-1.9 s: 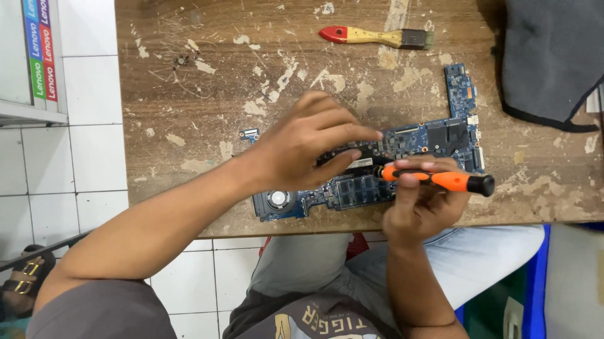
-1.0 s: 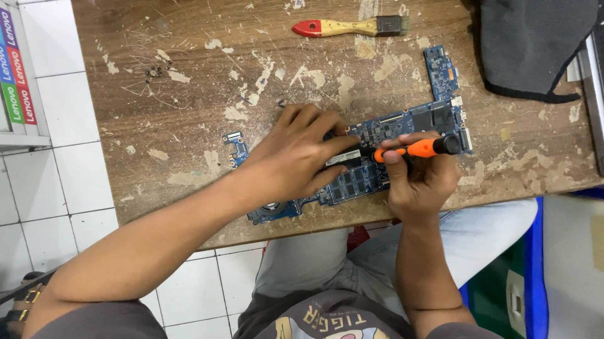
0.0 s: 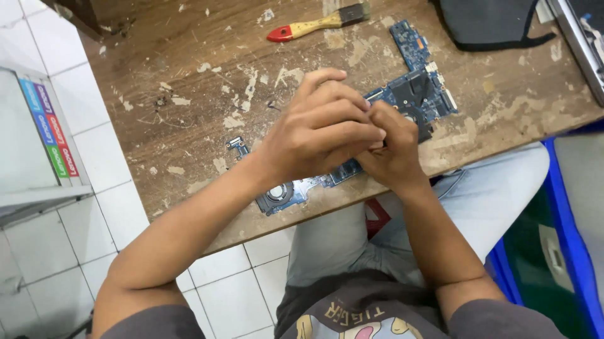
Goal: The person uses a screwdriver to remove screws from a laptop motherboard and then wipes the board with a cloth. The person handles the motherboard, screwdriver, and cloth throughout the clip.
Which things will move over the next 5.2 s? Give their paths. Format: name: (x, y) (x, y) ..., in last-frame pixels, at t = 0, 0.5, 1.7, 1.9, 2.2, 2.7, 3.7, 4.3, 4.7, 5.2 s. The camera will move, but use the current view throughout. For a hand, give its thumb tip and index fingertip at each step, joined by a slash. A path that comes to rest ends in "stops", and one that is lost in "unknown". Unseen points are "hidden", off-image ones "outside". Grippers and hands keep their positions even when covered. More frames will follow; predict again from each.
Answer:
orange and black screwdriver: (376, 131) (373, 138) (378, 131) (389, 136) (379, 130) (381, 135) (385, 131) (382, 136) (379, 131) (378, 132)
left hand: (377, 139)/(384, 130) (381, 146)/(380, 132) (372, 133)/(388, 118) (383, 142)/(388, 124) (374, 130)/(388, 120) (376, 137)/(391, 128) (371, 134)/(382, 120) (383, 151)/(383, 124) (377, 136)/(385, 117) (378, 134)/(384, 118)
right hand: (355, 130)/(367, 132) (360, 141)/(363, 132) (357, 136)/(367, 128) (362, 143)/(376, 135) (362, 136)/(371, 128) (362, 145)/(376, 139) (359, 131)/(367, 128) (348, 140)/(368, 137) (356, 131)/(375, 130) (356, 131)/(374, 128)

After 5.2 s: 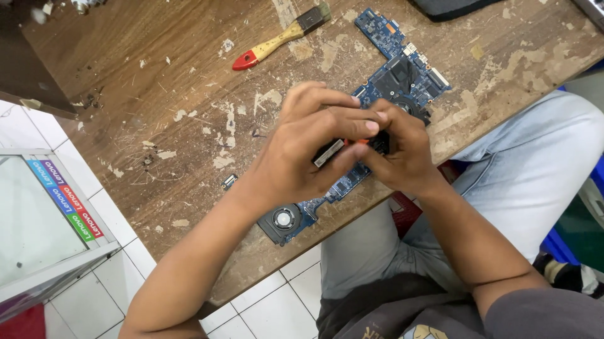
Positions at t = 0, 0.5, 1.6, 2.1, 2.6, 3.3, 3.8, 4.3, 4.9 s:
orange and black screwdriver: (370, 141) (378, 144) (371, 149) (375, 146) (385, 152) (376, 157) (366, 148) (361, 151) (371, 157)
left hand: (369, 149)/(371, 131) (373, 156)/(377, 137) (372, 157)/(370, 137) (361, 139)/(373, 133) (363, 146)/(371, 153) (363, 145)/(373, 150) (370, 152)/(348, 147) (372, 162)/(362, 140) (375, 177)/(373, 151)
right hand: (348, 142)/(365, 134) (356, 151)/(359, 130) (355, 151)/(348, 131) (348, 138)/(353, 130) (354, 142)/(368, 144) (354, 144)/(363, 139) (352, 150)/(342, 136) (354, 158)/(358, 143) (345, 155)/(373, 151)

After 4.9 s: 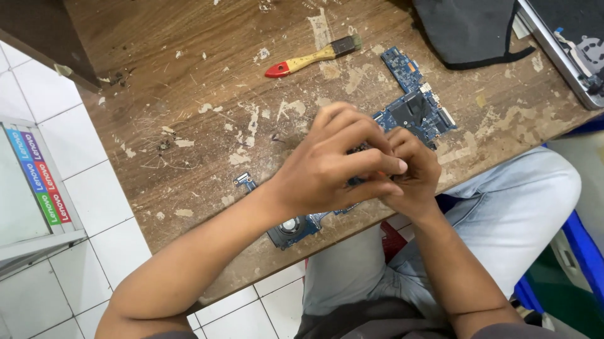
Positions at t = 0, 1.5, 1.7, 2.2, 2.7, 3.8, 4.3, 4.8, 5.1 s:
orange and black screwdriver: (392, 173) (399, 173) (389, 164) (390, 156) (395, 155) (400, 149) (350, 154) stops
left hand: (399, 189)/(399, 166) (390, 166)/(395, 168) (403, 193)/(394, 172) (387, 295)/(429, 270) (371, 297)/(429, 297) (370, 148)/(409, 147) (365, 150)/(373, 140) (365, 151)/(372, 143) (364, 154)/(361, 144)
right hand: (364, 169)/(389, 169) (377, 163)/(373, 150) (375, 182)/(375, 158) (367, 158)/(380, 146) (369, 158)/(385, 137) (374, 153)/(391, 149) (361, 151)/(361, 144) (363, 152)/(364, 147) (359, 159)/(368, 174)

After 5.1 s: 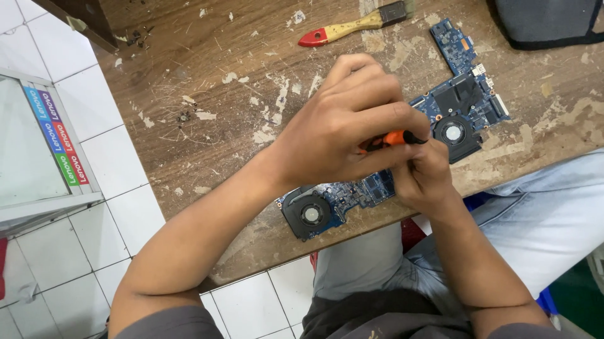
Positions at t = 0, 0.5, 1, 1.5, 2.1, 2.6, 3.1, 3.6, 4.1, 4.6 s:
orange and black screwdriver: (393, 138) (393, 145) (392, 147) (385, 145) (375, 143) (371, 142) (373, 136) (379, 139) (376, 145) (369, 140)
left hand: (423, 145)/(417, 133) (426, 157)/(410, 141) (426, 159)/(407, 145) (421, 161)/(390, 148) (391, 165)/(380, 155) (389, 167)/(373, 151) (393, 159)/(380, 144) (395, 166)/(386, 152) (392, 160)/(382, 159) (383, 163)/(372, 150)
right hand: (395, 145)/(404, 163) (395, 152)/(393, 163) (396, 152)/(398, 158) (392, 152)/(393, 153) (378, 150)/(396, 155) (369, 146)/(396, 150) (377, 146)/(383, 137) (374, 152)/(381, 142) (382, 155)/(408, 164) (360, 150)/(363, 147)

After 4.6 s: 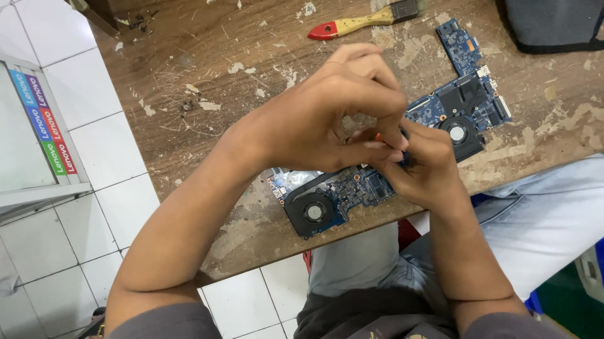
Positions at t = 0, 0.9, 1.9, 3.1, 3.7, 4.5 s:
orange and black screwdriver: (381, 137) (381, 140) (378, 140) (387, 138) (395, 148) (389, 144)
left hand: (397, 161)/(388, 148) (399, 160)/(383, 150) (402, 166)/(389, 151) (404, 159)/(386, 136) (399, 160)/(390, 151) (398, 162)/(403, 148)
right hand: (369, 148)/(373, 145) (368, 155)/(374, 144) (376, 149)/(376, 143) (371, 143)/(390, 139) (357, 147)/(376, 149) (377, 148)/(383, 148)

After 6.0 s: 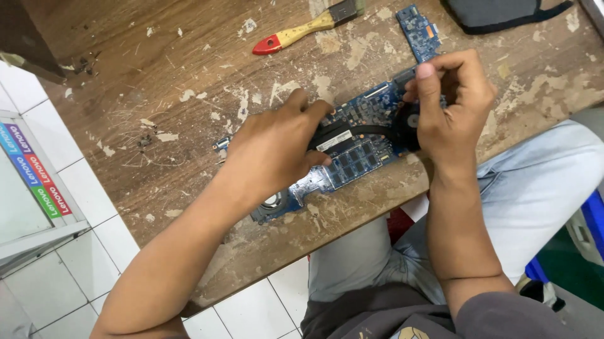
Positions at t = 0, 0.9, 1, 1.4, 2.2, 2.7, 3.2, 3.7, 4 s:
blue laptop motherboard: (347, 146) (345, 143) (348, 143) (338, 137) (345, 136) (333, 139) (324, 151) stops
grey cloth with black trim: (495, 14) (495, 14) (495, 14) (495, 14) outside (454, 63) (362, 62) (362, 57) (384, 51)
left hand: (327, 168)/(325, 109) (320, 167)/(329, 117) (320, 168)/(330, 120) (309, 163)/(321, 121) (317, 147)/(323, 124) (307, 138)/(293, 127) (288, 147)/(284, 138) (286, 144)/(286, 143) (280, 149)/(290, 141)
right hand: (422, 63)/(425, 74) (441, 50)/(445, 54) (434, 55)/(439, 59) (407, 79)/(412, 77) outside (367, 70)/(348, 39) (309, 132)/(297, 119) (322, 129)/(311, 135) (331, 125)/(324, 130)

